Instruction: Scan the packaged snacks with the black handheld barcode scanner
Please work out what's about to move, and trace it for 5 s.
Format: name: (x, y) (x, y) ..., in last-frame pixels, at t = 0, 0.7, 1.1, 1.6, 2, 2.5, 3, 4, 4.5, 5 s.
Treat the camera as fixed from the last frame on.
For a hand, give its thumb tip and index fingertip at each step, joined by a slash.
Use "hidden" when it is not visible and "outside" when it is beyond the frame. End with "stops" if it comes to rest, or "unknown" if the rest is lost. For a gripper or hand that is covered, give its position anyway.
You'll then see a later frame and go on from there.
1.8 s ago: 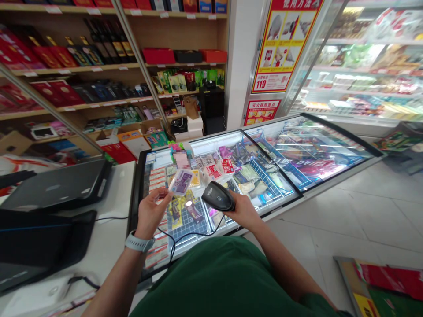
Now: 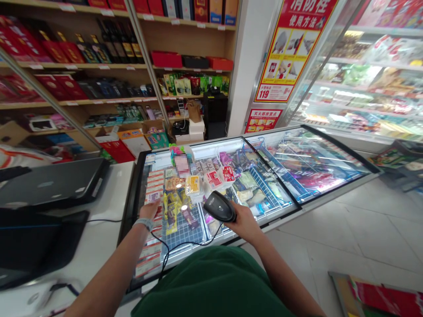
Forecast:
black handheld barcode scanner: (219, 207) (224, 206) (223, 206) (219, 208) (220, 208) (219, 208) (217, 208) (224, 200) (227, 198) (226, 196)
yellow-label snack pack: (193, 184) (193, 184) (190, 183) (187, 187) (187, 188) (187, 189) (187, 189) (149, 199) stops
right hand: (225, 221)/(222, 209) (228, 221)/(226, 209) (228, 221)/(228, 211) (226, 223)/(228, 216) (226, 222)/(228, 215) (225, 221)/(228, 215) (224, 220)/(226, 214) (230, 211)/(229, 203) (232, 210)/(231, 204) (230, 208)/(229, 200)

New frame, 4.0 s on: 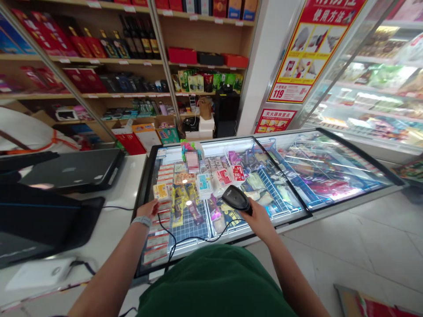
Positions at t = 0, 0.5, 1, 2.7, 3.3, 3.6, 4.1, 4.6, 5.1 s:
black handheld barcode scanner: (236, 199) (239, 198) (238, 196) (240, 199) (235, 198) (222, 202) stops
blue-label snack pack: (204, 183) (204, 183) (204, 183) (197, 185) (195, 184) (191, 183) (190, 184) (189, 184) (163, 185)
left hand: (155, 195)/(155, 196) (161, 197)/(159, 199) (185, 192)/(185, 195) (191, 187)/(196, 177) (190, 194)/(184, 181) (188, 195)/(179, 186) (187, 195)/(178, 186) (187, 196)/(176, 187) (168, 192)/(157, 193)
right hand: (242, 211)/(240, 203) (243, 210)/(243, 204) (242, 208)/(241, 200) (243, 211)/(243, 203) (238, 211)/(237, 202) (226, 215)/(225, 204) stops

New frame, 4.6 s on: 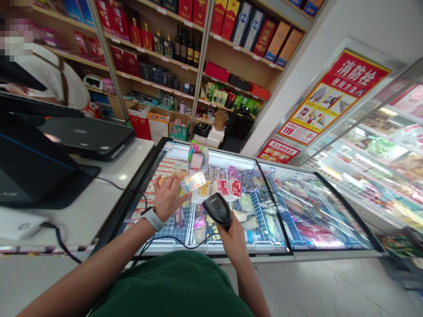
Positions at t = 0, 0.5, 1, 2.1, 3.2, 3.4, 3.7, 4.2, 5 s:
black handheld barcode scanner: (217, 210) (218, 210) (220, 208) (229, 210) (230, 212) (229, 211) (227, 210) (223, 210) (223, 210)
blue-label snack pack: (194, 182) (167, 175) (159, 179) (164, 180) (164, 180) (164, 180) (164, 180) hidden hidden
left hand: (189, 192)/(183, 180) (170, 184)/(159, 181) (164, 185)/(150, 186) unknown
right hand: (219, 223)/(220, 215) (220, 223)/(221, 214) (222, 221)/(224, 210) (231, 224)/(232, 213) (232, 226)/(232, 216) (231, 224)/(231, 216) (229, 224)/(230, 217) (226, 223)/(226, 215) (226, 224)/(227, 215)

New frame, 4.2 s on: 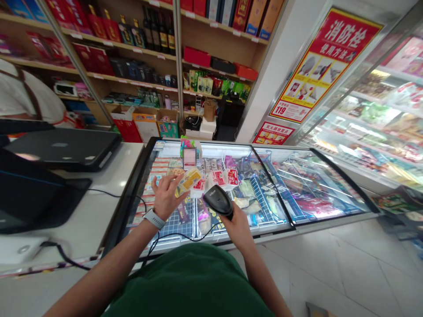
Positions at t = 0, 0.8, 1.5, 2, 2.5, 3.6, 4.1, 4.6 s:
black handheld barcode scanner: (218, 201) (218, 202) (218, 201) (218, 201) (219, 199) (228, 202) stops
yellow-label snack pack: (191, 180) (191, 179) (160, 178) (152, 181) (156, 180) hidden hidden (158, 180)
left hand: (187, 190)/(183, 176) (187, 190)/(183, 176) (165, 186)/(155, 180) (159, 186)/(149, 185) (163, 188)/(148, 180) (197, 177)/(205, 172) (185, 190)/(192, 181) (188, 195)/(188, 183)
right hand: (223, 214)/(222, 206) (223, 215)/(223, 206) (222, 213)/(222, 206) (222, 212)/(222, 208) (223, 212)/(224, 206) (232, 216)/(233, 210) stops

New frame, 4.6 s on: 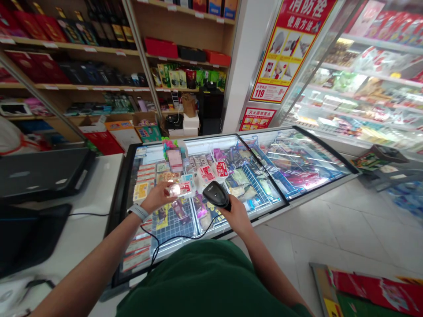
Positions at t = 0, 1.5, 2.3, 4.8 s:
black handheld barcode scanner: (217, 195) (202, 201) (202, 201) (216, 198)
red-label snack pack: (182, 188) (172, 185) (172, 184) (144, 191)
left hand: (177, 197)/(175, 185) (174, 195)/(162, 186) (173, 193)/(160, 185) unknown
right hand: (220, 207)/(222, 200) (210, 213)/(209, 207) (211, 212)/(210, 207) (221, 210)/(222, 206)

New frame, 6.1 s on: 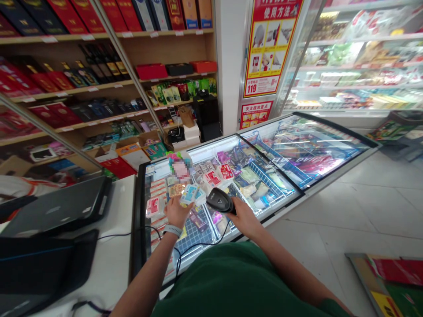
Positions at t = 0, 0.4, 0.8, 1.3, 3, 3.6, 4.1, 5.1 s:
blue-label snack pack: (189, 194) (182, 192) (183, 190) (184, 191) (149, 206) stops
left hand: (192, 203)/(181, 196) (182, 204)/(171, 195) (182, 203)/(172, 193) (184, 203)/(173, 193) (158, 211)/(139, 212) (166, 206)/(155, 197) (185, 194)/(195, 181) (185, 207)/(182, 195)

